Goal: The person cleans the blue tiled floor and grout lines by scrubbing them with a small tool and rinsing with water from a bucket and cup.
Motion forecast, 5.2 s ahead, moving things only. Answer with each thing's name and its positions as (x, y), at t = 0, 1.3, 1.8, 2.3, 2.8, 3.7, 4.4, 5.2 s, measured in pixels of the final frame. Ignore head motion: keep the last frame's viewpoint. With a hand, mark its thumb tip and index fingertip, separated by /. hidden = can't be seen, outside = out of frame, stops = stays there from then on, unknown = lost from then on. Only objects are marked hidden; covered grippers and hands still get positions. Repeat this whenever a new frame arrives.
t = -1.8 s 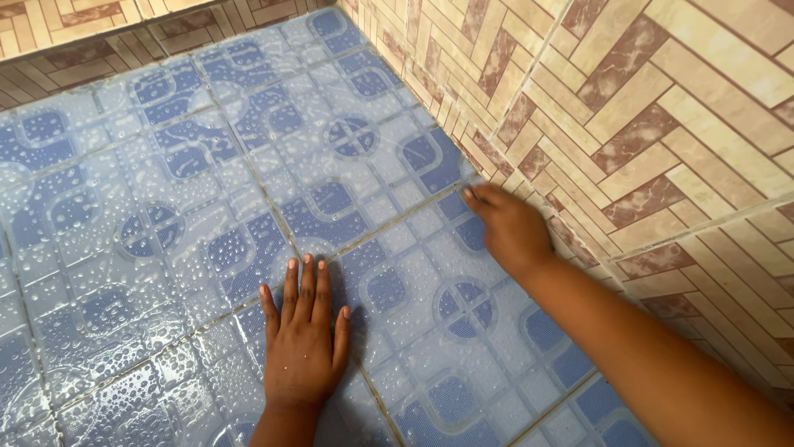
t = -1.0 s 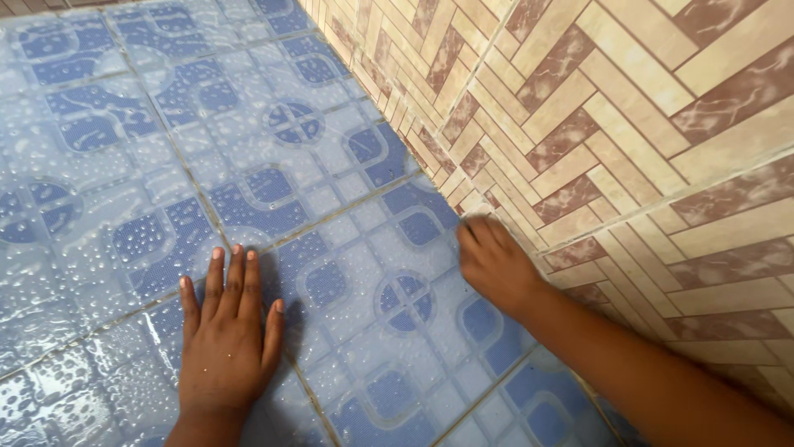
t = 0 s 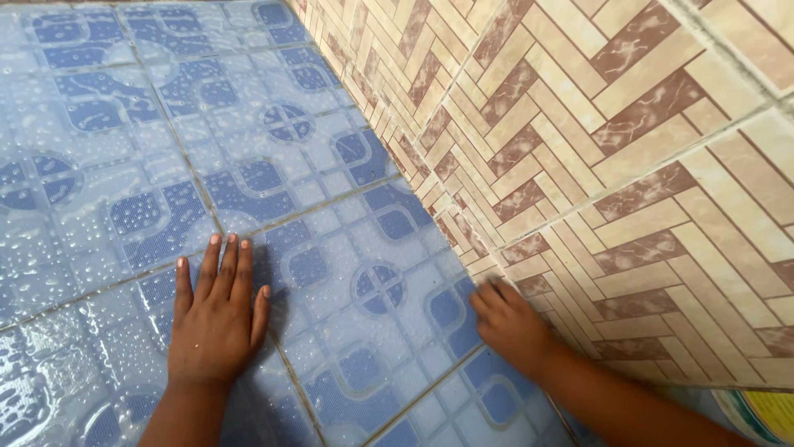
steel wool scrubber: (486, 287) (450, 175) (468, 154) (462, 154) (447, 173) (381, 234) (158, 194) (109, 258)
left hand: (264, 290)/(243, 243) (274, 371)/(246, 275) (281, 377)/(244, 280) (280, 372)/(239, 275) (278, 379)/(237, 280) (178, 384)/(130, 334) (177, 373)/(115, 337) (125, 367)/(51, 328)
right hand: (492, 322)/(494, 314) (469, 211)/(469, 206) (486, 204)/(483, 197) (477, 197)/(474, 189) (466, 205)/(466, 200) (402, 245)/(379, 235) (206, 210)/(181, 202) (164, 273)/(137, 265)

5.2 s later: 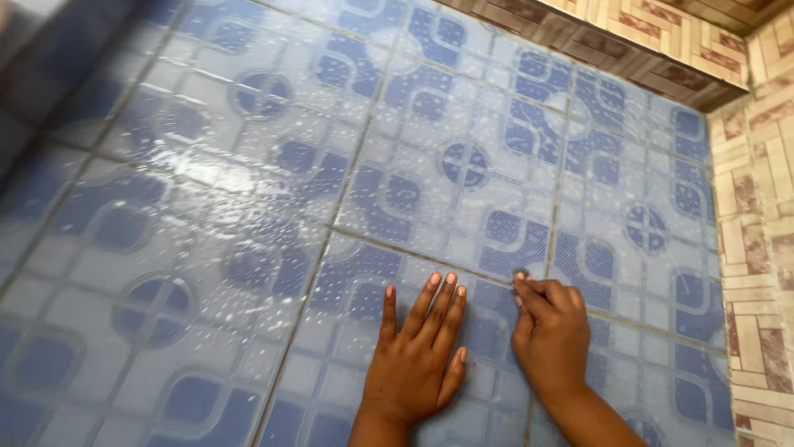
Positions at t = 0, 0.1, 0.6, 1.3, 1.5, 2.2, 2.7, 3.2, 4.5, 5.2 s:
steel wool scrubber: (521, 276) (480, 304) (473, 366) outside outside hidden hidden hidden hidden hidden
left hand: (461, 351)/(455, 289) (445, 357)/(438, 296) outside outside outside unknown
right hand: (519, 302)/(510, 282) (483, 325)/(473, 307) (371, 433)/(366, 398) outside outside unknown

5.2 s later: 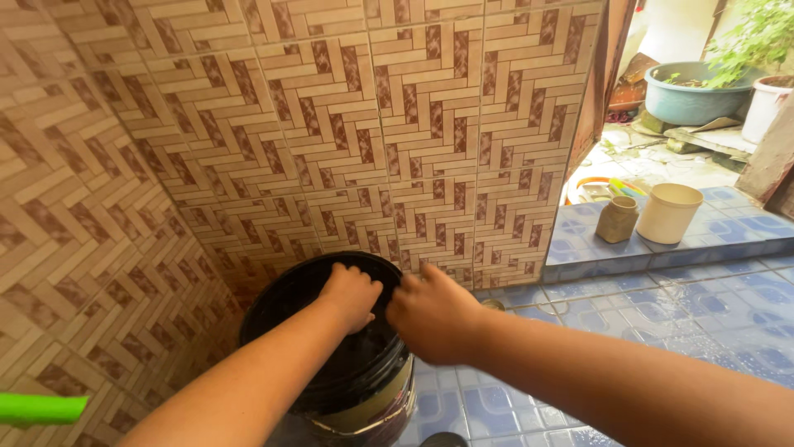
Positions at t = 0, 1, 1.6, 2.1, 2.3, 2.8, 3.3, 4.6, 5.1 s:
large black bucket: (329, 348) (329, 348) (352, 304) (399, 304) (421, 305) (443, 302) (436, 300) hidden hidden
left hand: (370, 319)/(368, 293) (343, 264)/(326, 251) (345, 257)/(322, 260) (424, 258)/(406, 249) (468, 271)/(451, 257) (492, 287)/(503, 254) (412, 266)/(386, 265) (575, 156)/(601, 130) (579, 180)/(607, 139)
right hand: (414, 332)/(413, 316) (403, 270)/(413, 236) (391, 261)/(395, 230) (440, 266)/(463, 270) (481, 282)/(503, 291) (517, 311)/(549, 327) (498, 291)/(516, 302) (681, 260)/(696, 240) (674, 225)/(688, 205)

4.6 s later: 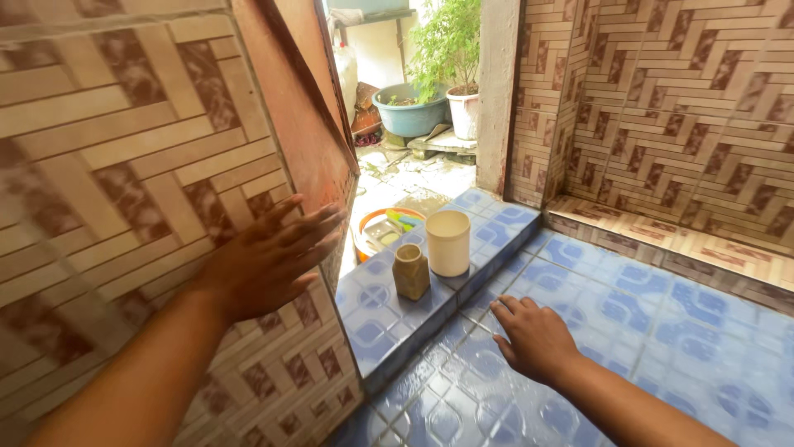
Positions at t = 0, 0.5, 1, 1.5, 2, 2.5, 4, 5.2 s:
cream plastic cup: (448, 242) (448, 242) (496, 277) (412, 356) outside outside outside outside
left hand: (318, 280)/(336, 231) (344, 299)/(351, 229) (331, 306)/(339, 255) outside outside outside outside outside
right hand: (496, 337)/(496, 304) (459, 263)/(459, 237) (501, 314)/(504, 308) (465, 445)/(448, 424) outside outside outside outside

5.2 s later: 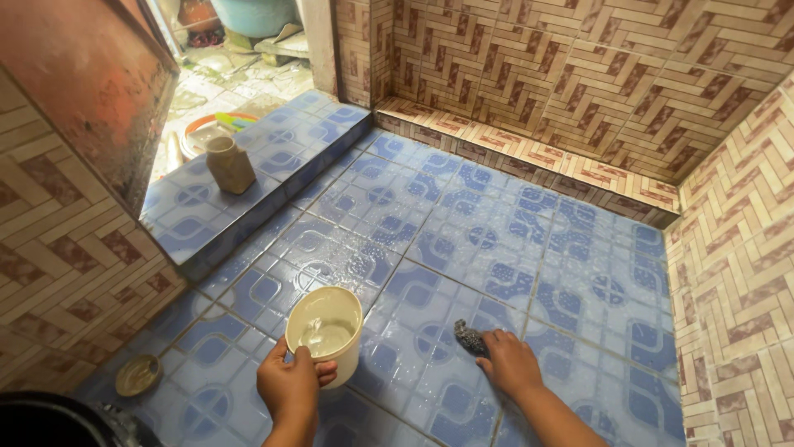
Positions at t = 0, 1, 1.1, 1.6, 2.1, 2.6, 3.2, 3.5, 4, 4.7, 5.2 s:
steel wool scrubber: (470, 338) outside hidden hidden hidden hidden hidden hidden hidden hidden hidden
large black bucket: (68, 425) (68, 425) (68, 425) outside outside outside outside stops
cream plastic cup: (325, 334) (318, 368) (318, 368) (318, 368) (318, 368) (318, 368) (318, 368) (333, 375) (372, 430) outside outside
left hand: (304, 350)/(294, 333) outside/(350, 405) outside/(328, 402) outside outside outside outside outside outside outside outside
right hand: (482, 360)/(483, 334) (475, 349)/(482, 329) (385, 336)/(386, 315) (6, 434)/(54, 364) (20, 419)/(64, 380) (108, 398)/(154, 379) (284, 401)/(254, 338) (300, 416)/(277, 358) outside/(325, 399) outside outside

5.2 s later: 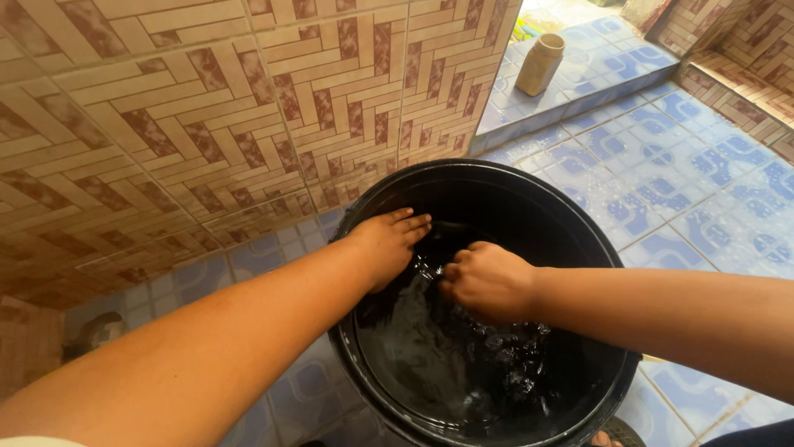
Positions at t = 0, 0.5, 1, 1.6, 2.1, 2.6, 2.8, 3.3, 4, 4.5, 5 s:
large black bucket: (484, 310) (484, 310) (484, 310) (484, 310) (475, 296) (482, 274) (477, 279) (466, 273) (467, 275) (514, 283) (557, 264)
left hand: (387, 271)/(400, 249) (358, 247)/(380, 244) (403, 359)/(404, 351) (386, 227)/(394, 161) (356, 240)/(366, 173) (359, 237)/(354, 190) (359, 243)/(351, 194) (353, 252)/(348, 192) (369, 234)/(371, 184) (435, 210)/(405, 167) (468, 222)/(437, 174)
right hand: (469, 293)/(468, 289) (499, 300)/(481, 296) (516, 332)/(511, 326) (491, 272)/(475, 258) (463, 204)/(437, 183) (423, 212)/(391, 157) (422, 218)/(394, 162) (417, 210)/(397, 169) (416, 197)/(405, 172) (510, 186)/(495, 162) (643, 171)/(631, 150)

